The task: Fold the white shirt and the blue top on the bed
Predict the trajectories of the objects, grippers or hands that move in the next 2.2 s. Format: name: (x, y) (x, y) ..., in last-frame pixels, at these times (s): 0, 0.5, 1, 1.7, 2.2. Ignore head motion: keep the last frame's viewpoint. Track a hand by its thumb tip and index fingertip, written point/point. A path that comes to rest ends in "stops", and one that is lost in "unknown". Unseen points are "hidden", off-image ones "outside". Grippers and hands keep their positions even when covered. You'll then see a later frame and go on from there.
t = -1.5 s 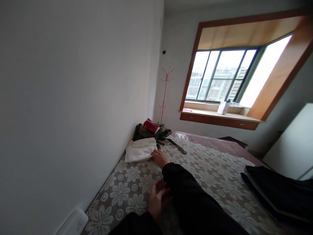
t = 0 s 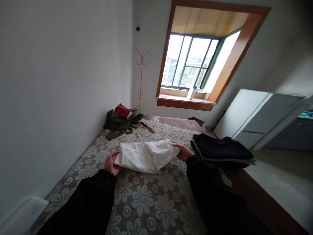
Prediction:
white shirt: (146, 157) (153, 142) (153, 149) stops
left hand: (124, 152)/(126, 149) (124, 138)/(120, 127) (124, 145)/(122, 138) (123, 140)/(125, 138) (124, 138)/(126, 136)
right hand: (172, 145)/(171, 143) (184, 140)/(179, 132) (182, 151)/(179, 145) (180, 142)/(177, 141) (180, 141)/(178, 141)

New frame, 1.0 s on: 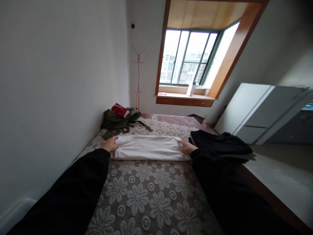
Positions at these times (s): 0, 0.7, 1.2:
left hand: (120, 144)/(119, 138) (119, 139)/(122, 137) (120, 137)/(122, 135)
right hand: (180, 148)/(176, 142) (177, 139)/(175, 138) (178, 138)/(176, 138)

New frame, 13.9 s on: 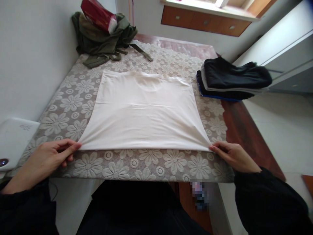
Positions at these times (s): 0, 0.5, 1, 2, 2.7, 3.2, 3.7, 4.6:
left hand: (83, 146)/(78, 151) (86, 147)/(80, 153) (93, 128)/(93, 133) (143, 87)/(138, 76) (144, 90)/(145, 78) (142, 89)/(143, 76) (140, 149)/(145, 131) (88, 152)/(92, 149)
right hand: (209, 148)/(212, 153) (206, 149)/(211, 155) (199, 132)/(204, 134) (154, 85)/(155, 78) (149, 91)/(147, 81) (153, 87)/(150, 80) (163, 151)/(152, 138) (208, 153)/(204, 150)

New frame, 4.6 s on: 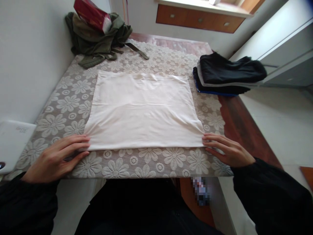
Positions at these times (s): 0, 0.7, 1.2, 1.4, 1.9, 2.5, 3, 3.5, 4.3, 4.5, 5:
white shirt: (144, 110) (144, 110) (145, 109) (145, 109) (145, 124) (146, 107) (147, 105) (147, 106) (146, 104) (144, 102) (143, 102)
left hand: (86, 152)/(90, 148) (81, 151)/(83, 146) (75, 149)/(79, 149) (71, 150)/(73, 148) unknown
right hand: (207, 148)/(203, 146) (208, 145)/(205, 144) (211, 145)/(209, 145) (214, 146)/(214, 145) (243, 146)/(243, 147) (199, 88)/(200, 89) (196, 87)/(196, 85) (192, 93)/(187, 92) (189, 96)/(184, 90) (190, 96)/(185, 91) (146, 124)/(143, 95)

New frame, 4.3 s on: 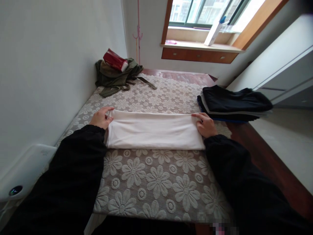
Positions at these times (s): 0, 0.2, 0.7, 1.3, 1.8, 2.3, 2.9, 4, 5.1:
left hand: (113, 118)/(114, 109) (112, 119)/(113, 111) (160, 149)/(157, 120) (160, 143)/(156, 121) (157, 144)/(156, 120) (159, 143)/(155, 120) (160, 140)/(155, 119) (158, 147)/(155, 120) (160, 148)/(157, 120)
right hand: (196, 123)/(190, 116) (196, 122)/(191, 117) (155, 151)/(151, 122) (156, 148)/(153, 124) (158, 144)/(154, 123) (159, 140)/(153, 124) (157, 143)/(154, 124) (158, 150)/(153, 124) (157, 151)/(152, 125)

